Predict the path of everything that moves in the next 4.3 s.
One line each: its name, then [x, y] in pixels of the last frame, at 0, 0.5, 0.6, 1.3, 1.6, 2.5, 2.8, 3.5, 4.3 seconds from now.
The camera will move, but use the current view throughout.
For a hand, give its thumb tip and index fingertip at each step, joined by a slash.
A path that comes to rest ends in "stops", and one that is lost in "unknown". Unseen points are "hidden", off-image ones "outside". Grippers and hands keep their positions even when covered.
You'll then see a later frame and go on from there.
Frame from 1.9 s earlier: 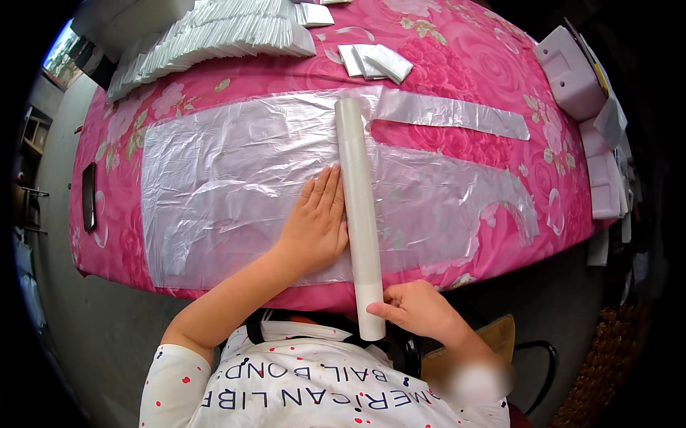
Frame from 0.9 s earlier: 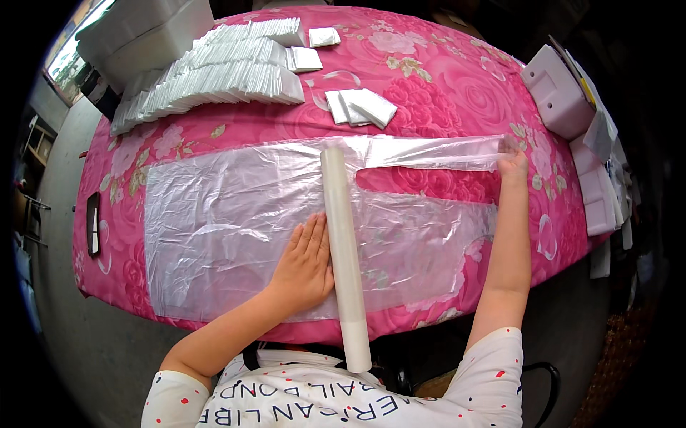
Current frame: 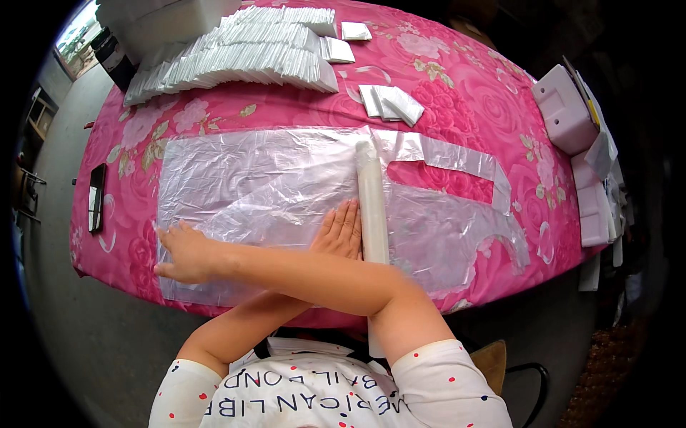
white plastic pipe: [374, 238] [373, 245] [374, 243] [281, 246] [223, 245] [174, 250] [182, 230] [232, 248] [261, 287]
translucent plastic apron: [273, 209] [268, 219] [265, 219] [250, 218] [222, 228] [163, 220] [177, 208] [228, 224] [264, 268]
left hand: [358, 249]/[357, 209] [345, 227]/[350, 184] [347, 186]/[343, 162] [181, 220]/[195, 203] [162, 306]/[164, 284] [188, 353]/[219, 316] [215, 342]/[224, 309] [197, 340]/[249, 358] [243, 340]/[251, 339]
right hand: [162, 267]/[165, 233] [372, 285]/[370, 253] [377, 287]/[376, 253] [238, 333]/[212, 300] [229, 280]/[212, 251] [164, 229]/[158, 232] [192, 266]/[200, 251] [230, 324]/[217, 300] [305, 217]/[313, 198]

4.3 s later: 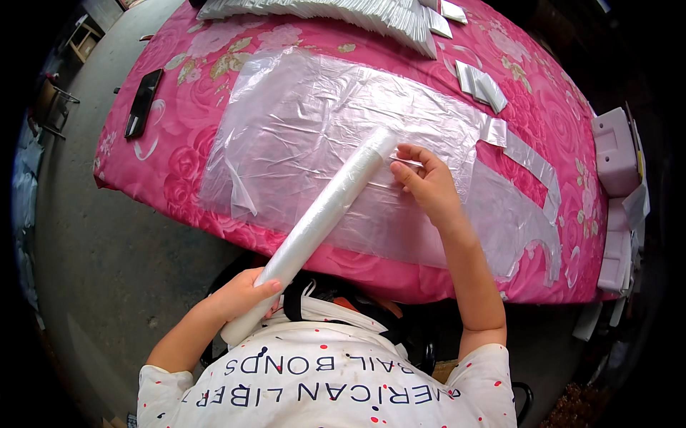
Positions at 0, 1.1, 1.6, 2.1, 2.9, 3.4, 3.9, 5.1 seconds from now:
white plastic pipe: [312, 230] [303, 311] [374, 191] [374, 192] [491, 160] [459, 167] [459, 182] [461, 162]
translucent plastic apron: [327, 209] [430, 176] [379, 173] [383, 170] [373, 199] stops
black smartphone: [143, 104] [143, 104] [143, 104] [143, 104] [143, 104] [145, 104] [172, 102] [206, 103]
left hand: [283, 283]/[287, 284] [231, 334]/[241, 316] [361, 221]/[384, 184] [346, 297]/[366, 244] [316, 260]/[316, 197] [162, 126]/[124, 117] [181, 124]/[135, 118] [340, 290]/[373, 265]
right hand: [392, 165]/[398, 150] [496, 124]/[491, 128] [431, 112]/[430, 117] [439, 112]/[443, 104] [502, 189]/[511, 166] [485, 214]/[491, 189] [481, 226]/[489, 204] [477, 190]/[482, 164]

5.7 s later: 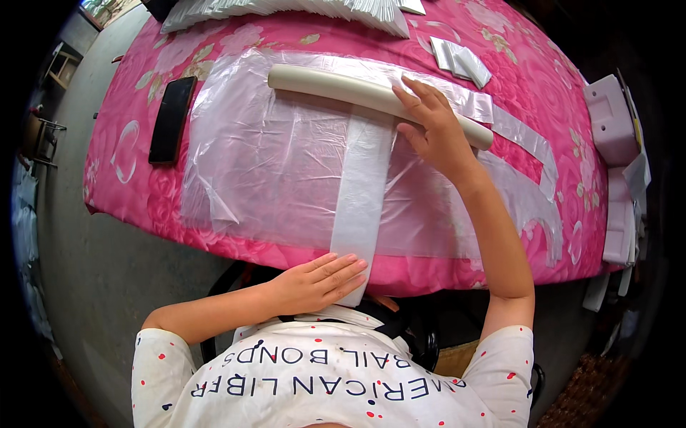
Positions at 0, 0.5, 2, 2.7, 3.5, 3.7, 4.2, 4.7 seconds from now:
translucent plastic apron: [361, 193] [360, 214] [369, 166] [363, 217] [361, 191] [363, 192] [374, 188] [356, 191]
left hand: [335, 290]/[362, 275] [335, 276]/[355, 253] [352, 224]/[364, 194] [345, 265]/[357, 240] [348, 210]/[329, 163] [361, 224]/[353, 170] [390, 246]/[367, 168] [335, 286]/[329, 228]
right hand: [404, 130]/[392, 100] [370, 247]/[355, 226] [383, 209]/[375, 181] [381, 237]/[371, 226] [376, 197]/[387, 214] [374, 195]/[384, 212] [376, 206]/[388, 213] [353, 208]/[361, 180]

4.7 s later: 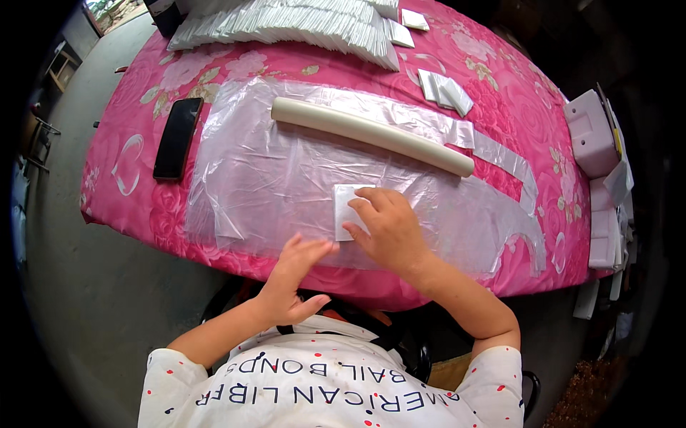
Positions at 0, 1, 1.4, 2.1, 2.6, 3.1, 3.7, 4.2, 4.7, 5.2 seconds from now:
white plastic pipe: [377, 134] [377, 134] [377, 134] [445, 188] [538, 227] [407, 216] [418, 222] [431, 225] [415, 222] [415, 222]
translucent plastic apron: [350, 212] [429, 118] [470, 98] [477, 101] stops
translucent plastic apron: [316, 177] [316, 177] [316, 177] [375, 191] [376, 183] [381, 189] [365, 188] [412, 201] [388, 190] [378, 185]
left hand: [333, 298]/[327, 245] [273, 276]/[278, 257] [213, 196]/[212, 170] [280, 215]/[273, 160] [249, 219]/[245, 164] [404, 262]/[418, 212] [416, 273]/[431, 232] [439, 274]/[451, 240] [438, 252]/[433, 257] [403, 234]/[404, 239]
right hand: [348, 227]/[356, 201] [450, 127]/[449, 126] [457, 111]/[465, 100] [466, 252]/[477, 219] [523, 262]/[521, 248] [422, 271]/[437, 239] [528, 237]/[530, 233] [495, 247]/[505, 251] [436, 261]/[445, 248] [563, 243]/[567, 241]

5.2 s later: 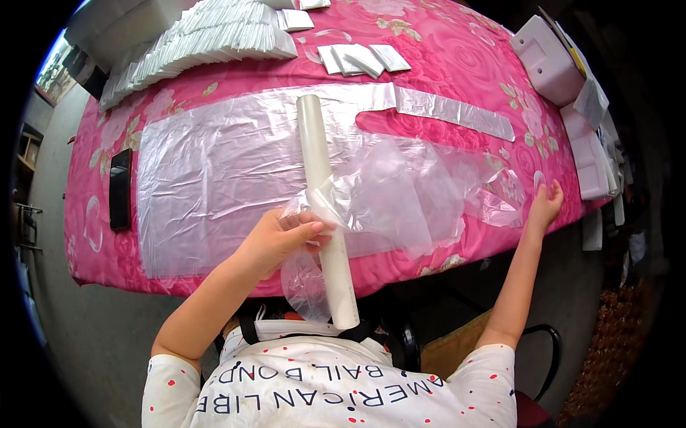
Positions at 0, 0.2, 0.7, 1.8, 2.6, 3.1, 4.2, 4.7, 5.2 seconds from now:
white plastic pipe: [325, 209] [325, 209] [325, 205] [337, 198] stops
translucent plastic apron: [284, 180] [281, 182] [261, 189] [254, 182] [250, 192] [252, 189] [245, 190] [233, 187] [232, 185]
left hand: [321, 223]/[328, 227] [309, 225]/[320, 229] [191, 216]/[197, 222] [323, 218]/[316, 177] [325, 220]/[318, 179] [326, 219]/[319, 178] [201, 199]/[181, 170] [177, 228]/[163, 189] [287, 103]/[312, 115]
right hand: [539, 182]/[543, 178] [426, 251]/[435, 243] [337, 308]/[349, 301] [349, 278]/[362, 266] [460, 83]/[448, 75] [524, 61]/[511, 47] [515, 76]/[504, 79] [352, 216]/[347, 174] [346, 234]/[338, 192]

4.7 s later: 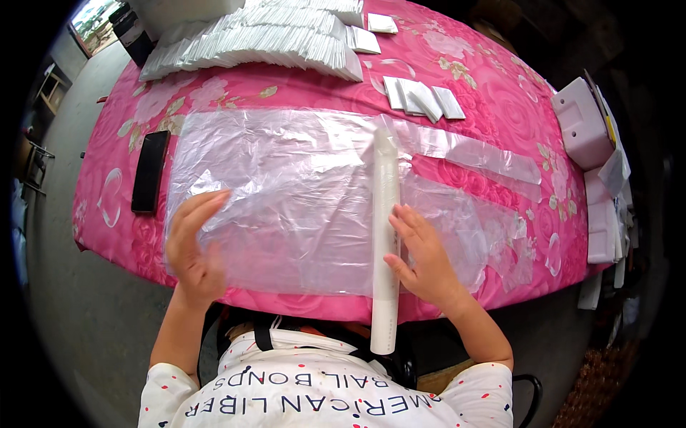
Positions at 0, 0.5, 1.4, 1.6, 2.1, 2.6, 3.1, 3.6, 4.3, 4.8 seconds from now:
white plastic pipe: [386, 240] [387, 236] [239, 236] [218, 236] [175, 223] [159, 248] [209, 253] [250, 245] [253, 274] [263, 274]
translucent plastic apron: [284, 203] [281, 200] [210, 211] [202, 207] [180, 185] [166, 216] [221, 209] [262, 216] [258, 252] [274, 253]
left hand: [221, 236]/[217, 194] [349, 128]/[367, 143] [148, 293]/[161, 271] [164, 299]/[172, 278] [197, 305]/[163, 275] [166, 352]/[216, 309] [219, 353]/[247, 327] [230, 293]/[255, 304] [231, 333]/[238, 334] [235, 341]/[244, 324]
right hand: [393, 254]/[398, 215] [383, 270]/[385, 230] [270, 258]/[246, 233] [228, 261]/[206, 226] [149, 227]/[137, 199] [152, 194]/[167, 157] [200, 222]/[214, 183] [234, 246]/[249, 214] [296, 176]/[299, 172] [327, 170]/[330, 176]

